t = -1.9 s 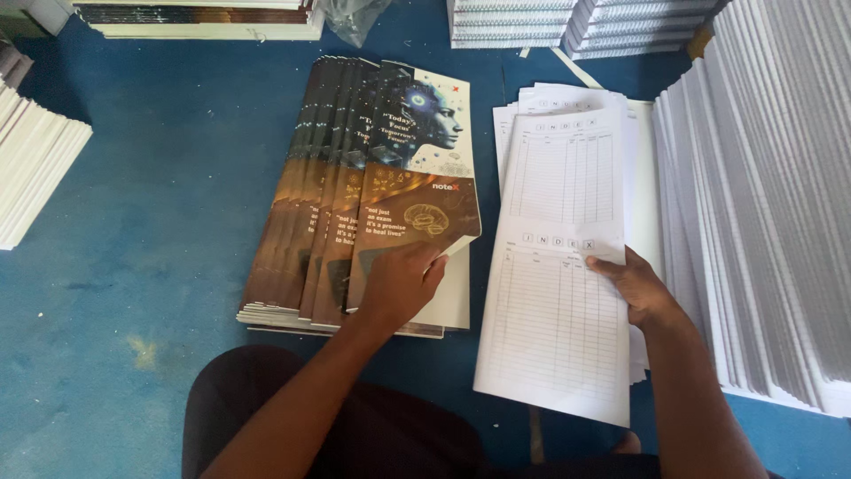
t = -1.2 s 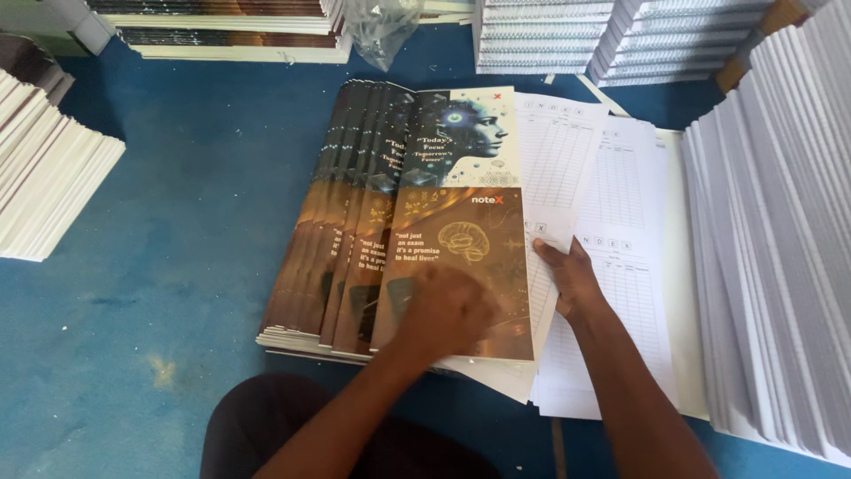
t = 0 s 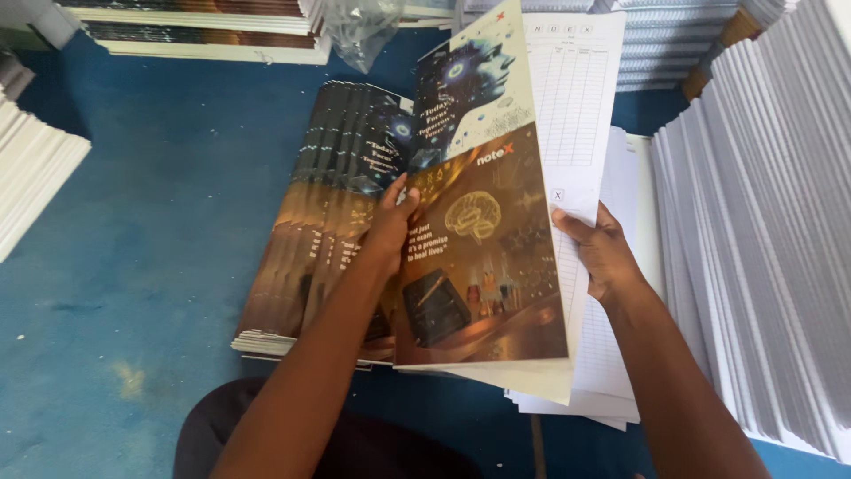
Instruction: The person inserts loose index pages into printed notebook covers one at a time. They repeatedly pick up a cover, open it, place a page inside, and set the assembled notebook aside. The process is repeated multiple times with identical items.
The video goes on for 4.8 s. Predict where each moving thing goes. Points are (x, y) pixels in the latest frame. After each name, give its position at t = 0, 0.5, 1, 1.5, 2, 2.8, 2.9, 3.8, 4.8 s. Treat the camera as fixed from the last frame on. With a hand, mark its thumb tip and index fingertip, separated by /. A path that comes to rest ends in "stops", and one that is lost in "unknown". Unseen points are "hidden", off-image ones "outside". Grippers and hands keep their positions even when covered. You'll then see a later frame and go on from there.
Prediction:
printed noteX notebook cover: (479, 193) (521, 248) (528, 255) (533, 259) (536, 255) (540, 250) (540, 250) (537, 260) (523, 272)
paper bundle with index page: (565, 200) (608, 240) (612, 257) (607, 322) hidden hidden hidden hidden hidden
left hand: (418, 188)/(409, 172) (460, 225)/(455, 203) (465, 227)/(462, 204) (469, 230)/(465, 207) (471, 228)/(465, 205) (475, 228)/(468, 203) (477, 228)/(467, 204) (491, 245)/(468, 213) (480, 257)/(470, 246)
right hand: (556, 217)/(560, 197) (580, 251)/(580, 226) (581, 266)/(582, 242) (580, 280)/(580, 243) (577, 270)/(576, 252) (580, 270)/(575, 258) (583, 268)/(577, 258) (579, 270)/(573, 265) (568, 288)/(568, 272)

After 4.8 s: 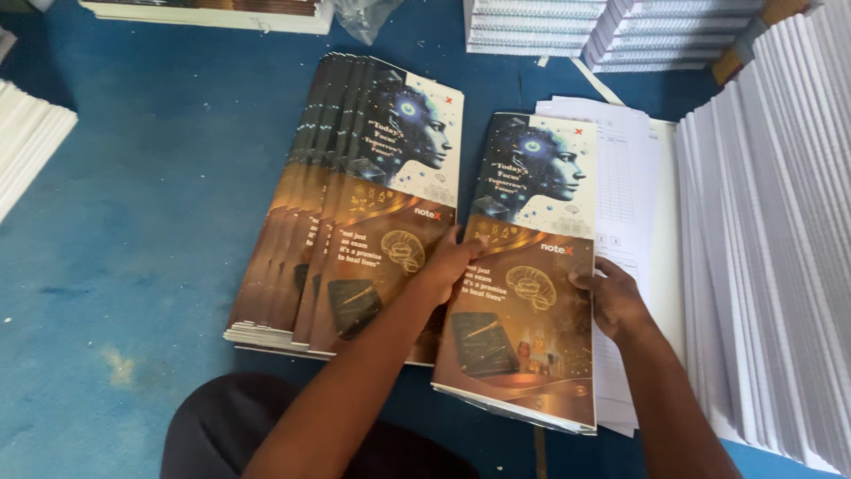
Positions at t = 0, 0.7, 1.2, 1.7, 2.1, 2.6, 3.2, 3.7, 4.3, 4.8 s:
printed noteX notebook cover: (527, 259) (462, 177) (279, 156) (158, 200) (169, 227) (172, 232) (157, 222) stops
left hand: (483, 243)/(472, 232) (402, 188)/(405, 156) (201, 164)/(204, 130) (77, 210)/(85, 182) (97, 243)/(100, 214) (110, 249)/(110, 237) (160, 194)/(173, 177) (325, 211)/(340, 189) (488, 290)/(491, 273) (522, 346)/(535, 316)
right hand: (572, 276)/(572, 260) (509, 196)/(512, 177) (316, 166)/(321, 159) (214, 214)/(209, 201) (208, 250)/(205, 230) (210, 260)/(208, 236) (229, 209)/(230, 184) (383, 212)/(380, 187) (547, 305)/(557, 281) (567, 338)/(641, 341)

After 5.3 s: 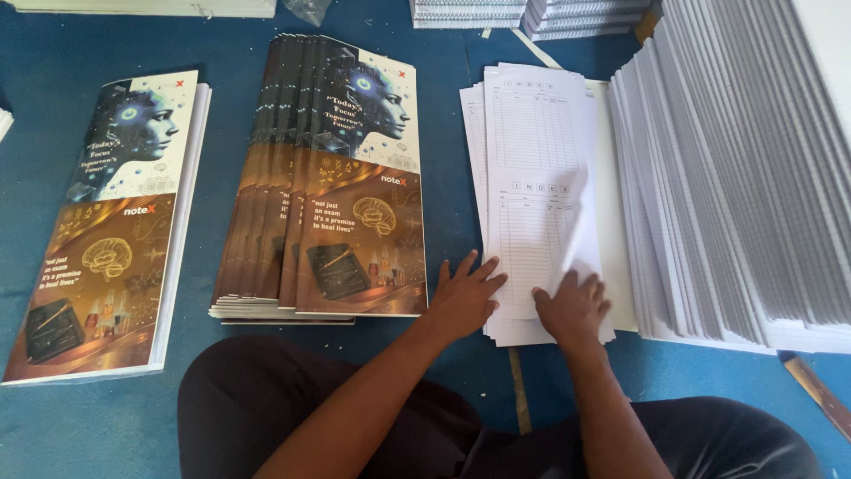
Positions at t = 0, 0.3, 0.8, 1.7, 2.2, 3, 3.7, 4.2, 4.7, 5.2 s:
folded white index sheet: (543, 206) (540, 206) (492, 193) (487, 207) (496, 208) stops
folded bundle of ruled pages: hidden hidden hidden outside outside outside outside (829, 132) (765, 142) (750, 149)
left hand: (494, 306)/(503, 277) (493, 253)/(488, 237) (443, 228)/(439, 222) (413, 238)/(378, 220) (447, 230)/(457, 225) (686, 227)/(690, 223) (836, 128)/(797, 176) (824, 165)/(792, 166) (726, 181)/(714, 171) (684, 202)/(669, 188)
right hand: (537, 292)/(578, 275) (508, 281)/(533, 243) (481, 273)/(496, 239) (511, 285)/(534, 257) (584, 222)/(598, 207) (841, 217)/outside outside outside outside outside

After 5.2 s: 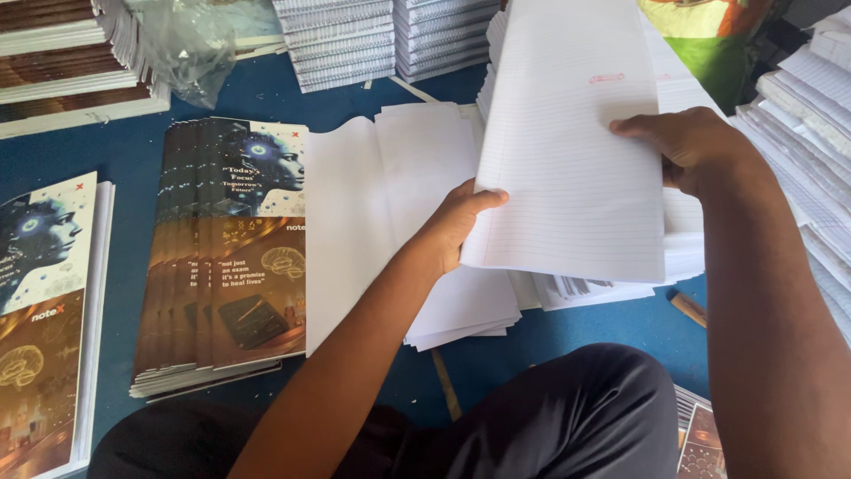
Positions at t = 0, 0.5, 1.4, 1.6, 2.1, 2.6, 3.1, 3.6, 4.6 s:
folded white index sheet: (392, 226) (392, 226) (380, 233) (378, 231) (358, 230) (409, 229) (408, 228) (409, 220) (418, 237)
folded bundle of ruled pages: (572, 140) (509, 154) (449, 196) (446, 200) (430, 202) (463, 214) (467, 213) hidden hidden
left hand: (504, 195)/(504, 185) (437, 214)/(452, 217) (323, 295)/(289, 259) (318, 291)/(284, 252) (332, 251)/(337, 226) (373, 233)/(357, 225) (353, 219)/(341, 203) (344, 205)/(348, 197) (341, 206)/(348, 186)
right hand: (616, 128)/(634, 137) (536, 136)/(538, 111) (460, 197)/(463, 178) (459, 197)/(463, 179) (442, 201)/(448, 183) (440, 220)/(440, 206) (436, 213)/(434, 203) (432, 213)/(427, 196) (416, 195)/(418, 213)

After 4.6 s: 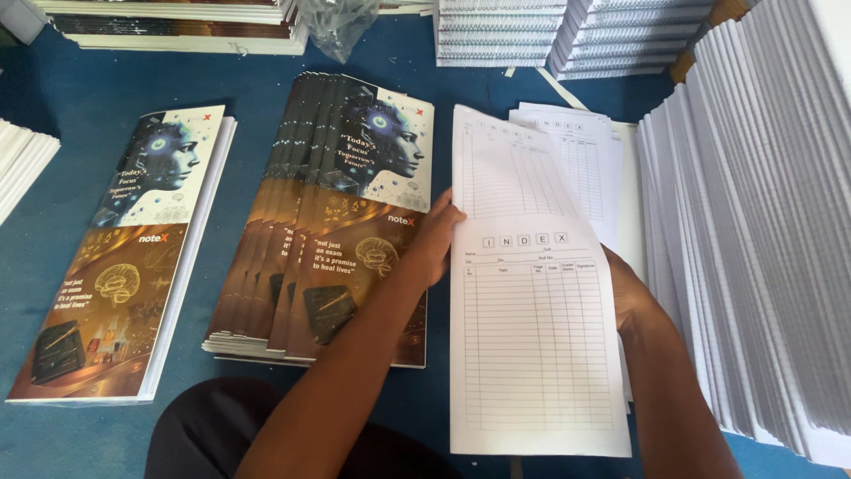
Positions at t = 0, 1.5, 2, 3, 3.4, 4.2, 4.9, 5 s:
folded white index sheet: (532, 269) (523, 260) (522, 258) (532, 227) (529, 237) (538, 260) stops
left hand: (462, 214)/(472, 191) (463, 189)/(473, 180) (465, 187)/(476, 187) (482, 173)/(491, 178) (495, 178)/(501, 181) (481, 268)/(480, 271) (436, 303)/(434, 282) (426, 336)/(425, 303)
right hand: (561, 231)/(547, 247) (559, 242)/(559, 221) (559, 240)/(559, 218) (620, 229)/(567, 226) (557, 249)/(575, 238) (566, 262)/(565, 268) (563, 280)/(568, 268) (563, 280)/(568, 270)

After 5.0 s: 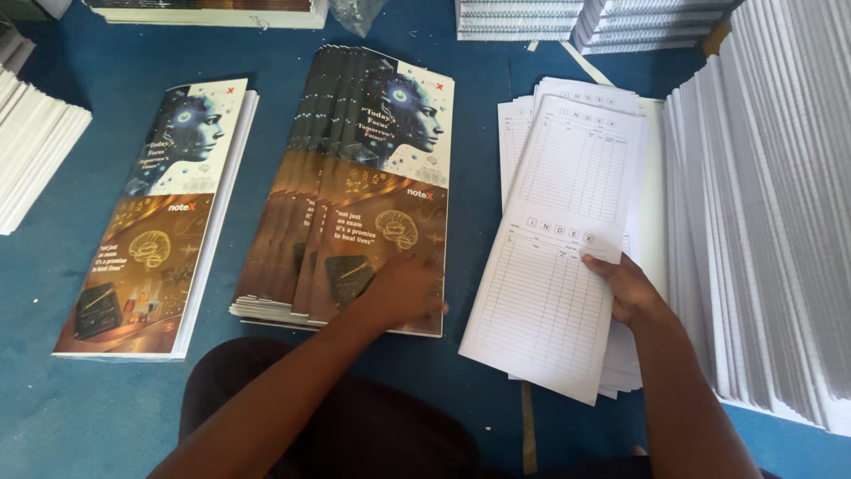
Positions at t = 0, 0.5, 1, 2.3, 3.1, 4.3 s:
folded white index sheet: (558, 239) (559, 246) (558, 246) (493, 208) (499, 166) hidden
printed noteX notebook cover: (383, 194) (386, 191) (389, 184) (405, 180) (424, 194) (439, 201)
left hand: (445, 308)/(444, 276) (429, 337)/(437, 301) (439, 287)/(429, 289) (436, 252)/(426, 266) (354, 184)/(333, 165) (361, 188)/(365, 166)
right hand: (581, 257)/(586, 248) (583, 260)/(592, 253) (584, 263)/(590, 253) (495, 211)/(498, 199) (482, 211)/(481, 192) (477, 219)/(475, 207)

